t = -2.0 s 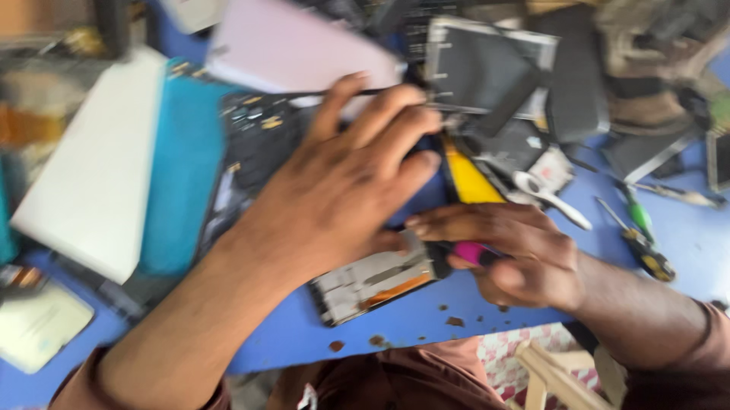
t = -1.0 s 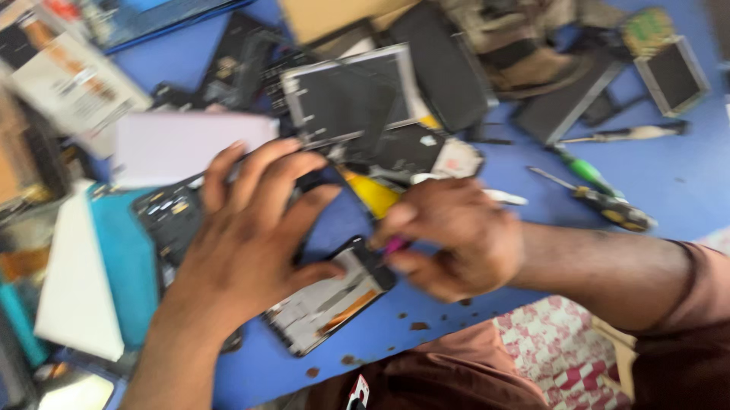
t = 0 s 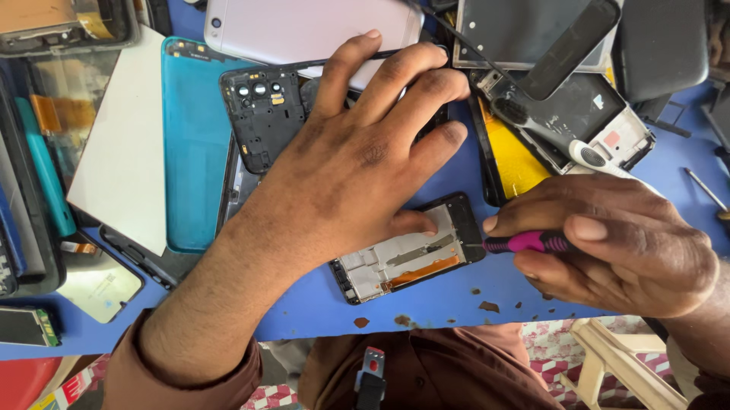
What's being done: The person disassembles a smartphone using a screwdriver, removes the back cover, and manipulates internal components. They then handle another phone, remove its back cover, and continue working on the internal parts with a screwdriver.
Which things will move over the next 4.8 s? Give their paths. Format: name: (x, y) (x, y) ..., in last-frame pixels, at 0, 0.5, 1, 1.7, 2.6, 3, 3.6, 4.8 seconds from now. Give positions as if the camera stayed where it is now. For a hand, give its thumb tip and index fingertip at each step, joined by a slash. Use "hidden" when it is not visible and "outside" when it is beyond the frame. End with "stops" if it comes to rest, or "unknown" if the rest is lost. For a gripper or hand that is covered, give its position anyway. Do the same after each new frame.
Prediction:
pink and black screwdriver: (530, 241) (509, 258) (498, 286) (515, 334) (531, 338) (463, 337) (492, 337) (662, 268)
left hand: (428, 230)/(446, 137) (426, 227)/(441, 140) (426, 225)/(437, 146) (423, 169)/(414, 153) (433, 135)/(422, 123) (407, 134)/(408, 129) (448, 144)/(441, 120) (448, 228)/(489, 111)
right hand: (516, 279)/(567, 213) (494, 287)/(526, 228) (495, 315)/(503, 285) (561, 397)/(526, 281) (556, 371)/(545, 277) (519, 375)/(503, 283) (563, 334)/(531, 274) (636, 259)/(662, 270)

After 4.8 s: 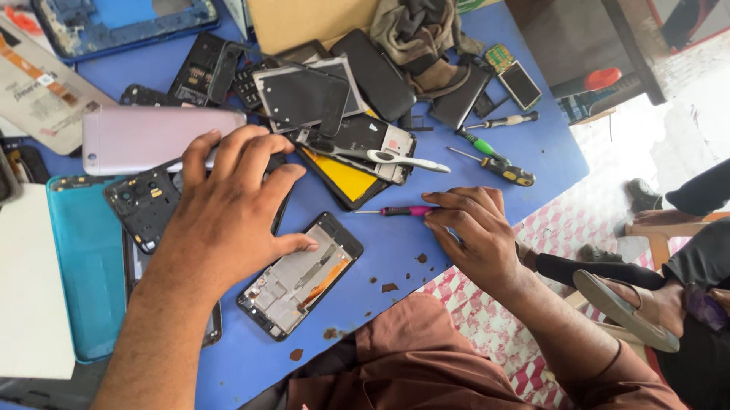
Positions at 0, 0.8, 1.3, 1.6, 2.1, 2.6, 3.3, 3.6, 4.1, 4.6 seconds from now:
silver and black screwdriver: (510, 120) (510, 120) (506, 133) (519, 135) (526, 141) (414, 234) (429, 235) (429, 235) (429, 235) hidden
green and black screwdriver: (482, 146) (482, 146) (482, 146) (482, 146) (482, 146) (482, 146) (488, 155) (501, 147) (512, 157) (416, 198)
left hand: (311, 258)/(293, 175) (304, 256)/(286, 170) (306, 258)/(285, 164) (306, 257)/(285, 163) (308, 257)/(287, 163) (308, 257)/(287, 165) (307, 257)/(291, 170) (307, 262)/(290, 175) (306, 264)/(288, 178) (309, 264)/(280, 189)
right hand: (428, 223)/(435, 219) (502, 140)/(511, 133) (504, 140)/(507, 130) (511, 141)/(520, 133) (515, 146)/(519, 132) (422, 245)/(427, 236) (491, 167)/(493, 150) (495, 152)/(499, 143) (503, 160)/(536, 112) (375, 230)/(416, 167)

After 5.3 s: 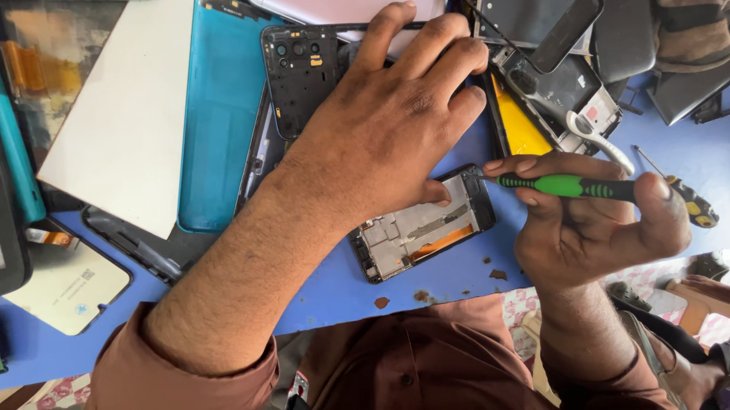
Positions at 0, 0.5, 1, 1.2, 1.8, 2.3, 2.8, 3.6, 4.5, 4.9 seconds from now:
green and black screwdriver: (558, 184) (547, 187) (536, 179) (535, 179) (539, 185) (535, 163) (528, 167) (532, 172) (527, 174) (526, 177)
left hand: (442, 190)/(454, 101) (444, 183)/(455, 101) (436, 174)/(450, 103) (438, 161)/(451, 100) (436, 170)/(449, 106) (436, 188)/(451, 106) (435, 189)/(451, 109) (439, 197)/(452, 112) (436, 197)/(454, 114) (449, 165)/(451, 134)
right hand: (541, 174)/(649, 183) (505, 175)/(628, 175) (495, 170)/(598, 165) (509, 163)/(590, 163) (498, 172)/(612, 163) (497, 170)/(618, 129) (508, 166)/(587, 129) (498, 186)/(609, 140) (493, 177)/(603, 146) (483, 185)/(593, 152)

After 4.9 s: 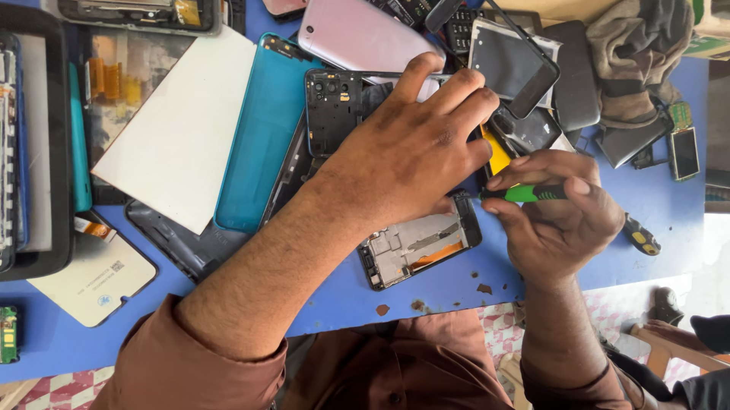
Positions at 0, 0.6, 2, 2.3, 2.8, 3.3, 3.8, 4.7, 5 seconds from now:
green and black screwdriver: (521, 194) (552, 177) (547, 171) (546, 172) (538, 183) (529, 190) (523, 190) (534, 185) (536, 173)
left hand: (454, 184)/(458, 158) (463, 176)/(454, 182) (456, 153)/(452, 160) (458, 166)/(448, 171) (441, 182)/(426, 186) (457, 163)/(425, 185) (440, 184)/(427, 177) (455, 156)/(433, 161) (465, 143)/(453, 146)
right hand: (484, 201)/(575, 170) (537, 179)/(630, 157) (530, 176)/(615, 148) (528, 180)/(614, 150) (502, 188)/(603, 166) (522, 188)/(576, 169) (505, 186)/(569, 174) (518, 212)/(582, 165) (529, 177)/(585, 149)

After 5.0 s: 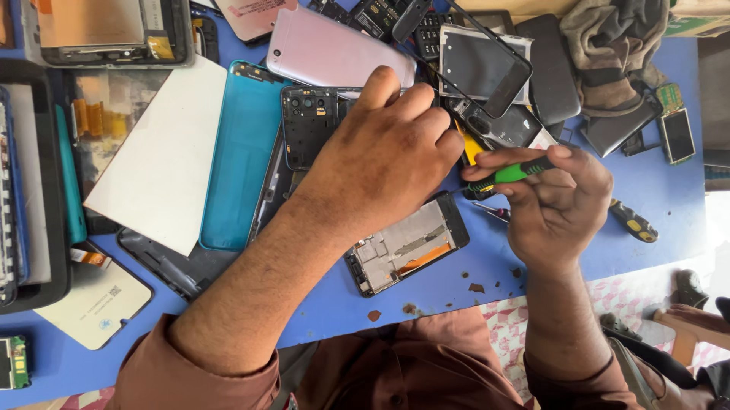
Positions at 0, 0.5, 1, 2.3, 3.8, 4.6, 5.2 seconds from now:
green and black screwdriver: (510, 173) (509, 179) (511, 173) (503, 187) (519, 182) (537, 176) (532, 216)
left hand: (440, 149)/(429, 153) (442, 141)/(430, 149) (440, 164)/(431, 169) (446, 181)/(435, 184) (437, 179)/(425, 183) (439, 174)/(428, 175) (433, 199)/(440, 172)
right hand: (506, 177)/(553, 146) (503, 190)/(546, 154) (504, 190)/(552, 150) (490, 199)/(543, 168) (504, 181)/(591, 159) (530, 179)/(607, 164) (528, 223)/(600, 198)

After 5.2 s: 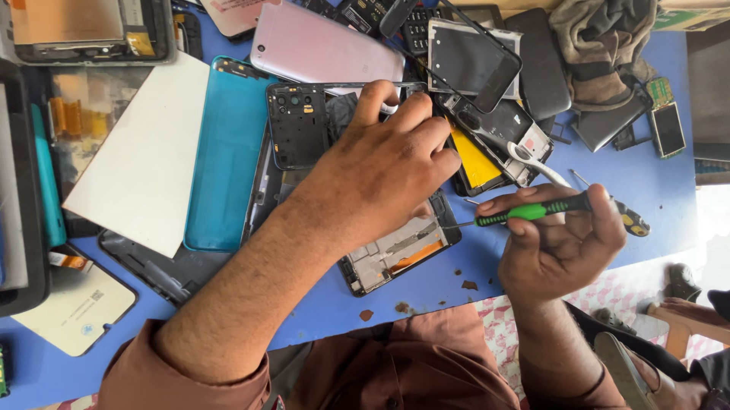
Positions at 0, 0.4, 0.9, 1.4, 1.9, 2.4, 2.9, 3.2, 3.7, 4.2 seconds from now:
green and black screwdriver: (526, 212) (524, 218) (509, 232) (507, 236) (499, 229) (488, 226) (487, 226) (477, 235) (482, 240) (485, 231)
left hand: (426, 195)/(433, 168) (422, 169)/(428, 159) (429, 161)/(430, 155) (425, 161)/(429, 154) (425, 166)/(427, 160) (424, 172)/(422, 172) (426, 191)/(419, 200) (433, 171)/(423, 177) (428, 136)/(424, 137) (433, 141)/(425, 145)
right hand: (522, 218)/(595, 193) (523, 225)/(600, 200) (502, 240)/(574, 220) (483, 238)/(567, 230) (483, 242)/(546, 216) (472, 254)/(520, 209) (479, 235)/(532, 211) (495, 269)/(508, 225) (476, 262)/(526, 229) (473, 250)/(525, 212)

